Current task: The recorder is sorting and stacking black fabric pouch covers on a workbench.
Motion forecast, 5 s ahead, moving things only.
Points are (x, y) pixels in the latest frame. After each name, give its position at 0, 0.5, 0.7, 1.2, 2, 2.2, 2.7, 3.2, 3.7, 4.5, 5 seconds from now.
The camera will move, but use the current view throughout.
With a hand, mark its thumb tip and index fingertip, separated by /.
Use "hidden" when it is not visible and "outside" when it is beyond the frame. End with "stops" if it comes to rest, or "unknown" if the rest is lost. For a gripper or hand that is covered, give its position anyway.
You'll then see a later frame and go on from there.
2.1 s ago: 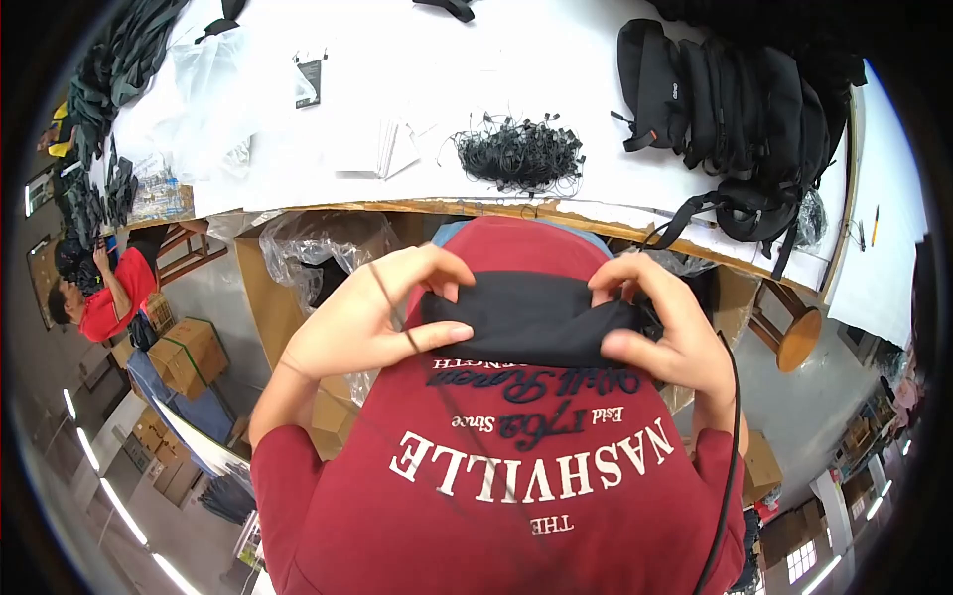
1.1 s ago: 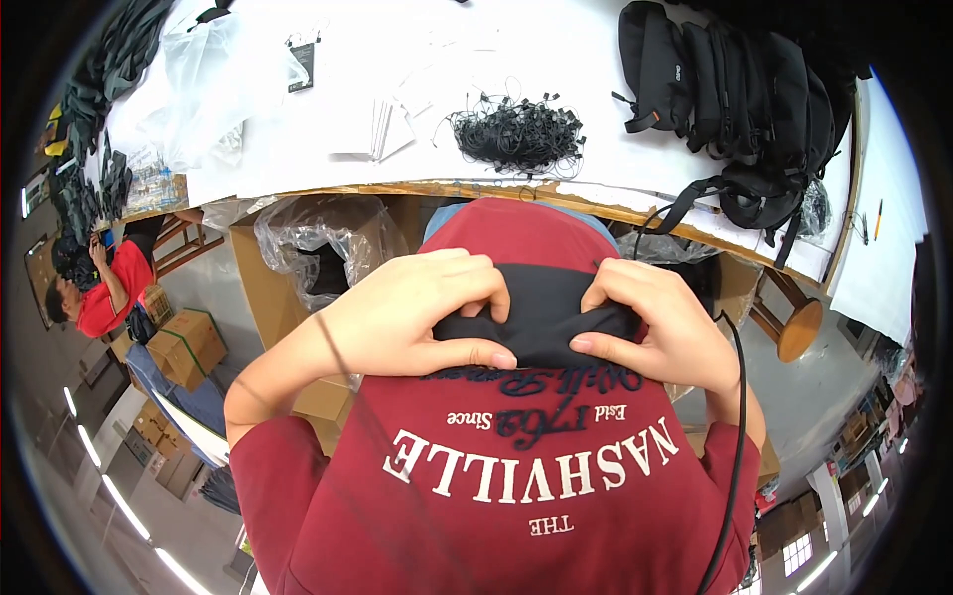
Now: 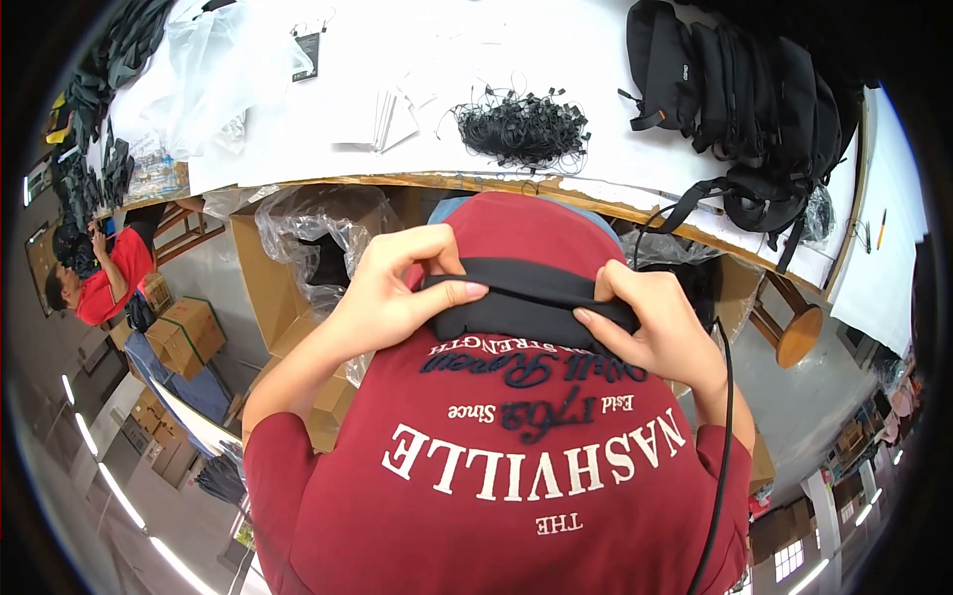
black fabric pouch: (529, 300) (549, 225) (537, 204) (534, 218) (538, 199) (536, 207) (547, 218) (551, 195) (531, 144) outside outside
left hand: (477, 291)/(444, 282) (492, 235)/(510, 182) (479, 179)/(495, 158) (456, 233)/(480, 198) (452, 206)/(474, 175) (453, 206)/(474, 184) (508, 222)/(515, 202) (507, 167)/(504, 156) (491, 115)/(490, 112) outside outside
right hand: (582, 318)/(610, 302) (619, 201)/(607, 182) (603, 230)/(599, 178) (599, 291)/(586, 234) (625, 234)/(609, 196) (627, 240)/(610, 210) (592, 240)/(576, 209) (624, 193)/(593, 142) (664, 115)/(620, 86) outside outside

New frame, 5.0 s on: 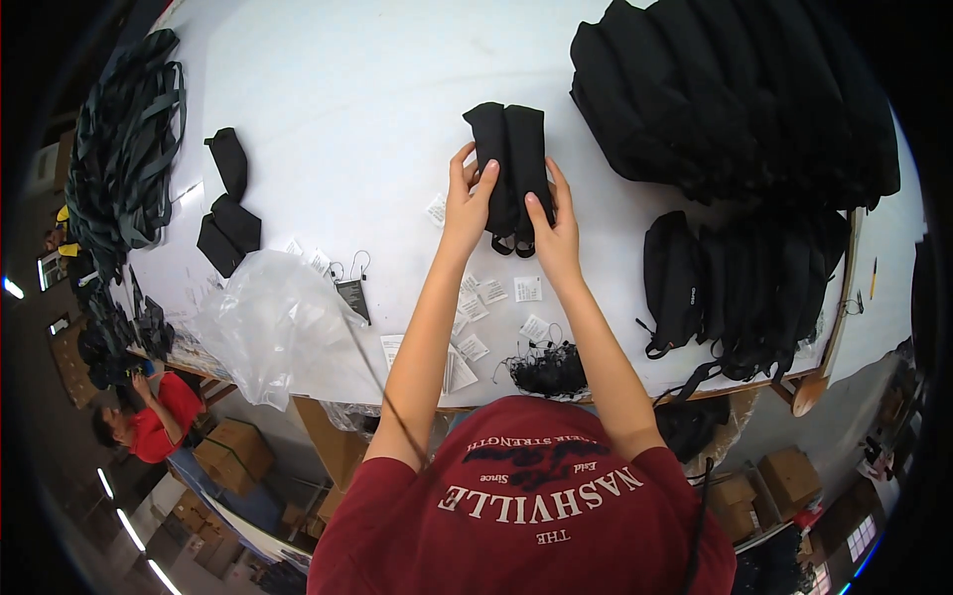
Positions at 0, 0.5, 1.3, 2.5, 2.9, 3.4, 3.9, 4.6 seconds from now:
black fabric pouch: (526, 167) (529, 168) (498, 170) (506, 207) stops
black fabric pouch: (490, 161) (493, 159) (457, 160) (453, 186) stops
black fabric pouch: (672, 280) (672, 280) (672, 280) (610, 302) (581, 364) (593, 364) (589, 391) (565, 395)
left hand: (494, 162)/(474, 144) (499, 166)/(474, 149) (512, 175)/(483, 134) (599, 393)/(591, 383) (502, 348)/(499, 340) (606, 420)/(606, 402) (589, 423)/(574, 427) (569, 397)/(572, 354)
right hand: (527, 195)/(545, 163) (517, 192)/(541, 164) (615, 272)/(628, 243) (645, 333)/(632, 318) (635, 367)/(610, 356) (611, 382)/(588, 366) (623, 421)/(634, 417) (618, 446)/(614, 432)

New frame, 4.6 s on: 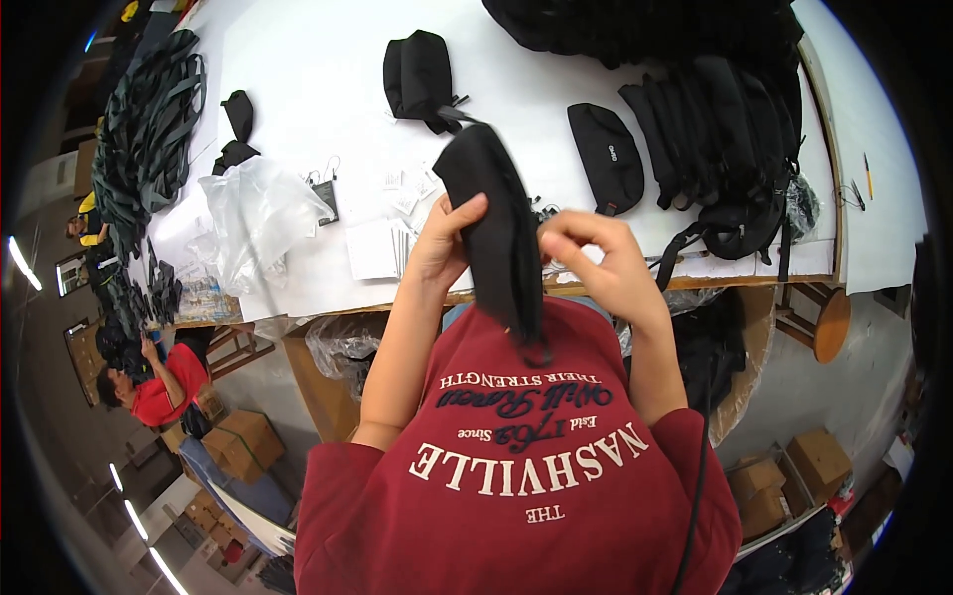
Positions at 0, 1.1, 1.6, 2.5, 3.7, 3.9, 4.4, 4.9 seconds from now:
black fabric pouch: (499, 231) (484, 198) (517, 235) (521, 264) (530, 345) (522, 345) (530, 342) (501, 142)
left hand: (482, 197)/(496, 181) (457, 149)/(480, 147) (475, 264)/(450, 174) (458, 244)/(459, 237) (474, 340)/(464, 325) (469, 344)/(454, 336) (508, 340)/(500, 327) (409, 209)/(412, 198)
right hand: (543, 240)/(545, 241) (543, 280)/(545, 256) (596, 241)/(561, 220) (597, 239)/(598, 229) (589, 339)/(594, 314) (595, 338)/(602, 327) (571, 340)/(578, 330) (539, 150)/(550, 160)

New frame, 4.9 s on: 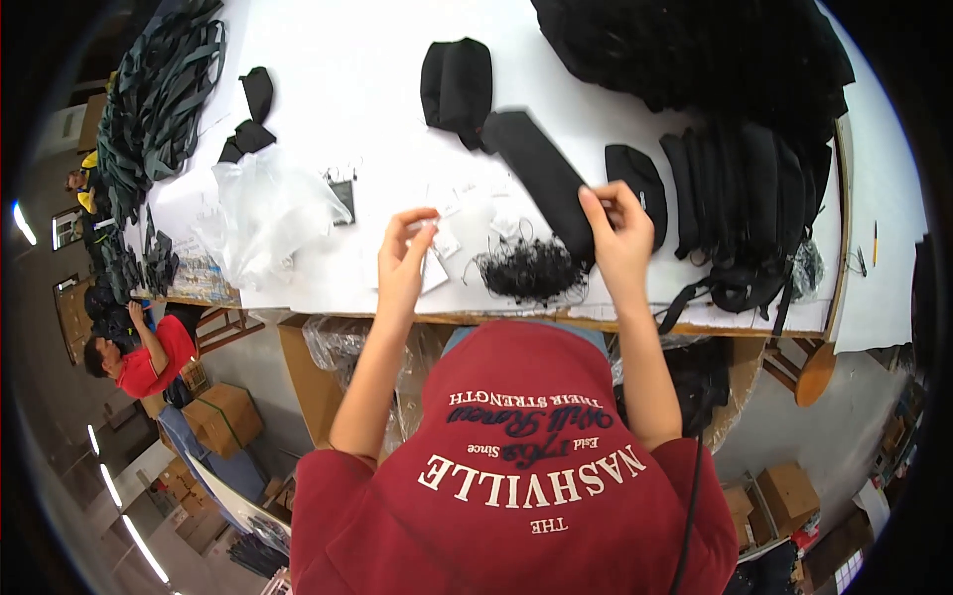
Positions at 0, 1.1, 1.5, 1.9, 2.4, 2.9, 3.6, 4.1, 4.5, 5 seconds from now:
black fabric pouch: (545, 181) (496, 91) stops
black fabric pouch: (640, 184) (628, 191) (611, 210) (566, 249) (539, 290) (540, 275) (531, 315) (535, 316) (488, 290) (511, 300)
left hand: (438, 231)/(441, 218) (512, 231)/(509, 208) (597, 308)/(578, 276) (583, 298)/(566, 283) (469, 245)/(457, 242) (541, 300)/(528, 292) (526, 269)/(531, 241) (526, 260)/(533, 240) (455, 221)/(470, 204) (509, 258)/(505, 228)
right hand: (579, 193)/(587, 202) (605, 226)/(639, 192) (608, 233)/(619, 201) (583, 272)/(569, 232) (567, 313)/(547, 262) (575, 298)/(558, 246) (586, 255)/(577, 231) (577, 271)/(582, 263) (554, 366)/(554, 359) (621, 218)/(615, 167)

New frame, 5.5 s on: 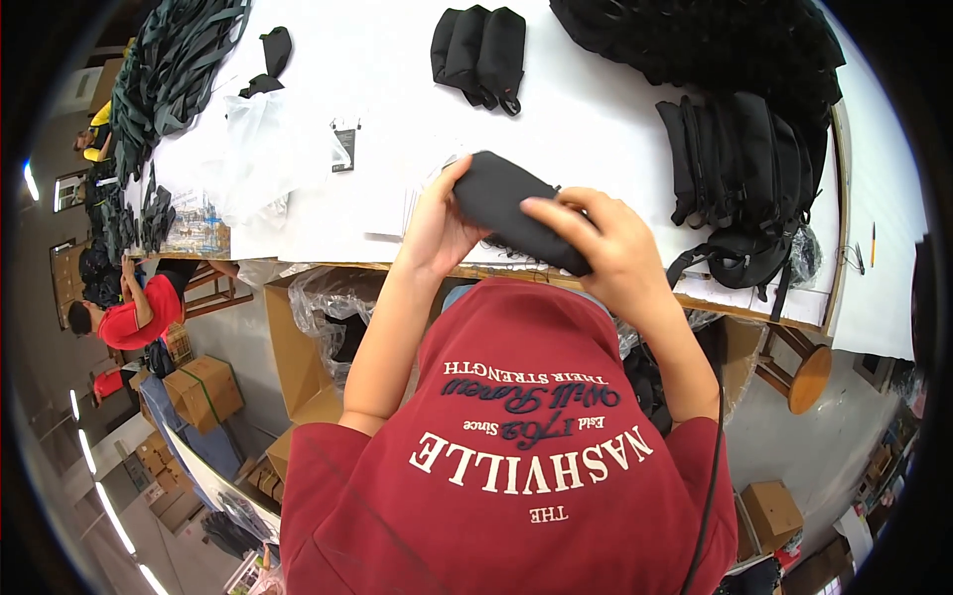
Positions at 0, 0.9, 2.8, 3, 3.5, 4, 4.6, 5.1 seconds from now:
black fabric pouch: (466, 49) (466, 49) (466, 49) (466, 49) (477, 53) (531, 100) (543, 99) (517, 95)
black fabric pouch: (442, 48) (442, 48) (442, 48) (442, 48) (452, 48) (505, 88) (513, 82) (487, 88)
black fabric pouch: (502, 54) (502, 54) (502, 54) (502, 54) (506, 61) (563, 112) (571, 105) (551, 100)
black fabric pouch: (521, 213) (531, 243) (562, 166) (562, 76) (526, 43) (593, 96) (602, 95) (590, 89)
left hand: (465, 160)/(487, 164) (469, 237)/(464, 223) (484, 193)/(477, 148) (465, 112)/(453, 85) (470, 58)/(452, 61) (539, 119)/(513, 104) (561, 115)/(562, 80) (560, 117)/(556, 84)
right hand: (556, 257)/(538, 202) (618, 260)/(625, 240) (612, 212)/(621, 222) (594, 123)/(600, 132) (506, 86)/(547, 68) (573, 144)/(604, 129) (602, 133)/(609, 123) (591, 125)/(597, 109)

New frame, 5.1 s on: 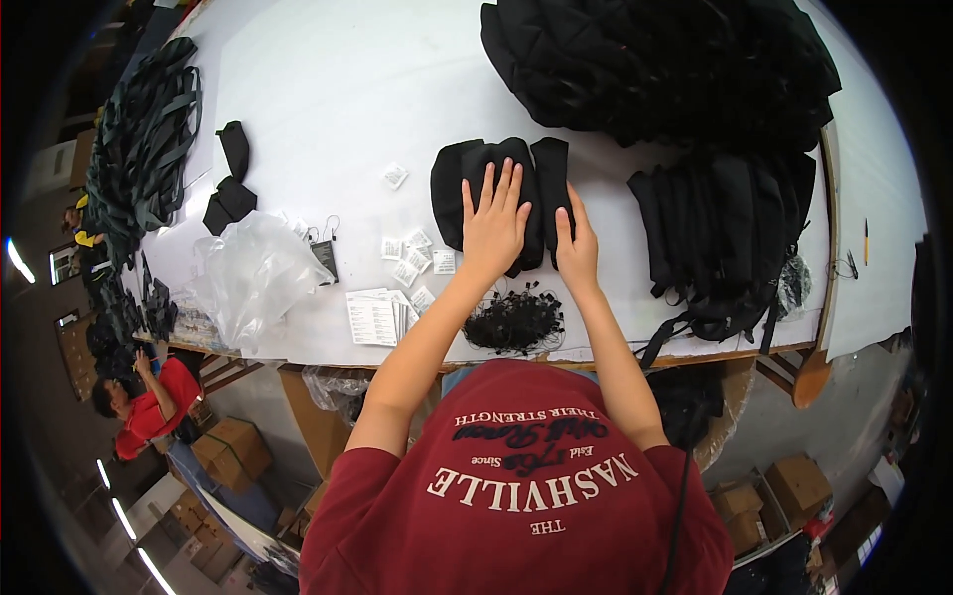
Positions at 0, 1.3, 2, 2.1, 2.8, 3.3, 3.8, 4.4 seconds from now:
black fabric pouch: (651, 229) (651, 229) (636, 222) (629, 224) (556, 312) (577, 294) (538, 360) (533, 408)
left hand: (528, 205)/(519, 168) (504, 202)/(464, 164) (641, 223)/(623, 215) (620, 223)/(611, 220) (487, 283)/(461, 213) (550, 486)/(594, 437) (483, 337)/(481, 318) (480, 398)/(486, 386)
right hand: (560, 208)/(566, 184) (528, 207)/(543, 180) (582, 280)/(576, 264) (607, 287)/(603, 276) (603, 333)/(598, 318) (625, 304)/(611, 289) (588, 344)/(556, 330) (586, 398)/(589, 387)

